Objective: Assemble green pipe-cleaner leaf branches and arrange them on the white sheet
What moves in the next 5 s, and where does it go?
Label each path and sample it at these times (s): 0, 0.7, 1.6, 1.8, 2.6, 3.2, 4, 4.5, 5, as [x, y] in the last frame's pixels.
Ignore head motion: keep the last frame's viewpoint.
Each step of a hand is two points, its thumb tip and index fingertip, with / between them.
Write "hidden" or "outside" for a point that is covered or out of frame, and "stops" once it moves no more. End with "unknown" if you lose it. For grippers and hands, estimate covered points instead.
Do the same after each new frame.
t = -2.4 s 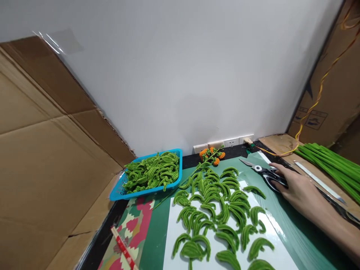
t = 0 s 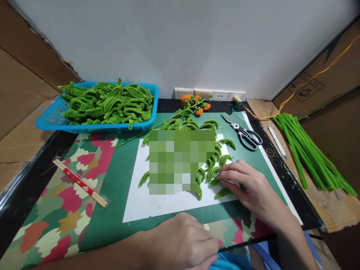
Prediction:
green pipe-cleaner leaf: [216, 181] [224, 184] [223, 186] [224, 186] stops
green pipe-cleaner leaf: [224, 159] [224, 159] [224, 159] [224, 159] [224, 159] [224, 159] [227, 154] [227, 158] [227, 167]
left hand: [215, 258]/[206, 263] [215, 258]/[205, 264] [219, 245]/[233, 222] [219, 242]/[234, 221] [220, 247]/[232, 223] [221, 248]/[233, 223] [211, 240]/[228, 222] [211, 243]/[229, 222] [214, 245]/[230, 222]
right hand: [224, 179]/[217, 181] [227, 187]/[219, 185] [229, 193]/[219, 185] [228, 190]/[219, 185] [230, 167]/[226, 169] [237, 173]/[232, 177] [231, 165]/[225, 166] [231, 166]/[222, 155] [230, 169]/[221, 170]

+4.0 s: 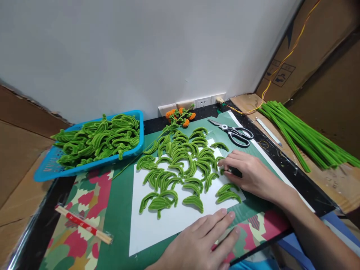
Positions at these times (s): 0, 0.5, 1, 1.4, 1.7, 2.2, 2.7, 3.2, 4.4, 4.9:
green pipe-cleaner leaf: [218, 161] [218, 166] [222, 174] [218, 177] [221, 181] [225, 185] stops
green pipe-cleaner leaf: [210, 179] [210, 179] [210, 185] [206, 191] [207, 192] [207, 192] hidden hidden hidden [209, 198]
green pipe-cleaner leaf: hidden hidden hidden hidden hidden [205, 170] [205, 170] [211, 177] [209, 181] [209, 183]
left hand: [226, 255]/[238, 231] [226, 258]/[239, 231] [228, 260]/[240, 230] [227, 259]/[238, 239] [230, 265]/[241, 239] [223, 258]/[234, 240] [211, 225]/[212, 195] [211, 226]/[213, 196] [213, 231]/[217, 199] [219, 248]/[227, 215]
right hand: [227, 170]/[222, 172] [228, 171]/[215, 163] [227, 174]/[219, 177] [222, 178]/[216, 180] [224, 182]/[218, 183] [230, 173]/[218, 181] [208, 161]/[203, 162] [222, 169]/[217, 170] [223, 177]/[212, 177] [226, 184]/[216, 178]

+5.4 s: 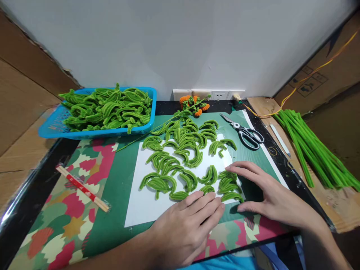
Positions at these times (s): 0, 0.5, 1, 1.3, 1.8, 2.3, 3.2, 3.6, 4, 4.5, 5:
green pipe-cleaner leaf: [215, 146] [215, 146] [215, 146] [214, 145] [215, 144] [215, 144] [215, 144] [216, 150] [215, 155] [220, 155] [220, 151]
left hand: [213, 235]/[225, 208] [213, 228]/[224, 205] stops
right hand: [236, 206]/[226, 169] [234, 194]/[218, 170] [229, 149]/[222, 145] [223, 152]/[216, 150] [226, 157]/[224, 159] [226, 162]/[221, 165] [228, 153]/[217, 156] [221, 147]/[210, 148] [223, 152]/[212, 154] [227, 154]/[219, 156] [227, 148]/[223, 151]

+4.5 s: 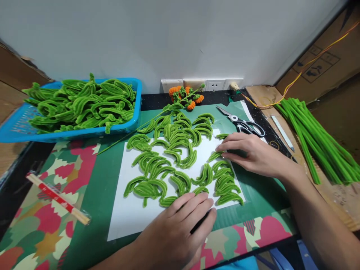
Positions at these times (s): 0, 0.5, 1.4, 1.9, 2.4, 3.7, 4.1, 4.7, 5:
green pipe-cleaner leaf: [223, 137] [223, 137] [223, 137] [223, 137] [223, 137] [215, 150] [213, 155] stops
left hand: [209, 236]/[217, 212] [208, 237]/[218, 213] [207, 234]/[217, 213] [206, 235]/[218, 213] [205, 231]/[216, 212] [205, 235]/[216, 214] [203, 234]/[213, 218] [199, 227]/[212, 213] [201, 224]/[211, 212]
right hand: [223, 154]/[214, 155] [223, 147]/[219, 150] [227, 152]/[214, 155] [224, 156]/[211, 160] [228, 150]/[211, 160] [224, 146]/[217, 148] [219, 153]/[214, 154] [218, 151]/[211, 157] [217, 152]/[210, 157]

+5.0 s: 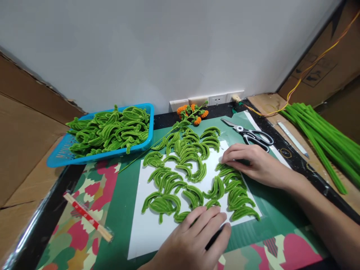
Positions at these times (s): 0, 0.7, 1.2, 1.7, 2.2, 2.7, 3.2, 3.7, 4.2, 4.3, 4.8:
green pipe-cleaner leaf: [217, 188] [217, 188] [217, 188] [217, 188] [217, 188] [217, 188] [217, 188] [212, 187] [209, 184] stops
green pipe-cleaner leaf: [211, 144] [209, 143] [212, 145] [218, 150] [220, 157] [219, 160] [220, 159] [221, 158] [222, 157] stops
left hand: [219, 239]/[228, 226] [221, 240]/[226, 225] [222, 241]/[227, 223] [219, 235]/[226, 224] [223, 239]/[225, 225] [220, 241]/[227, 227] [215, 232]/[223, 208] [208, 225]/[211, 203] [214, 235]/[223, 209] [214, 234]/[222, 210] [212, 230]/[221, 210]
right hand: [227, 163]/[221, 168] [212, 147]/[209, 147] [218, 145]/[215, 147] [225, 147]/[221, 150] [224, 155]/[221, 159] [223, 157]/[220, 161] [215, 168]/[216, 171] [207, 175]/[206, 174] [228, 149]/[223, 152] [230, 152]/[225, 154] [227, 153]/[223, 154]

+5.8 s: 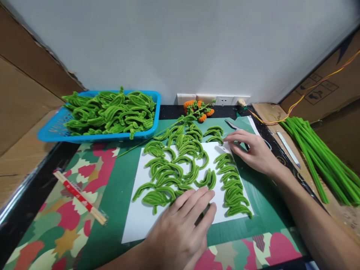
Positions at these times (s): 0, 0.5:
right hand: [230, 144]/[221, 144] [220, 142]/[215, 143]

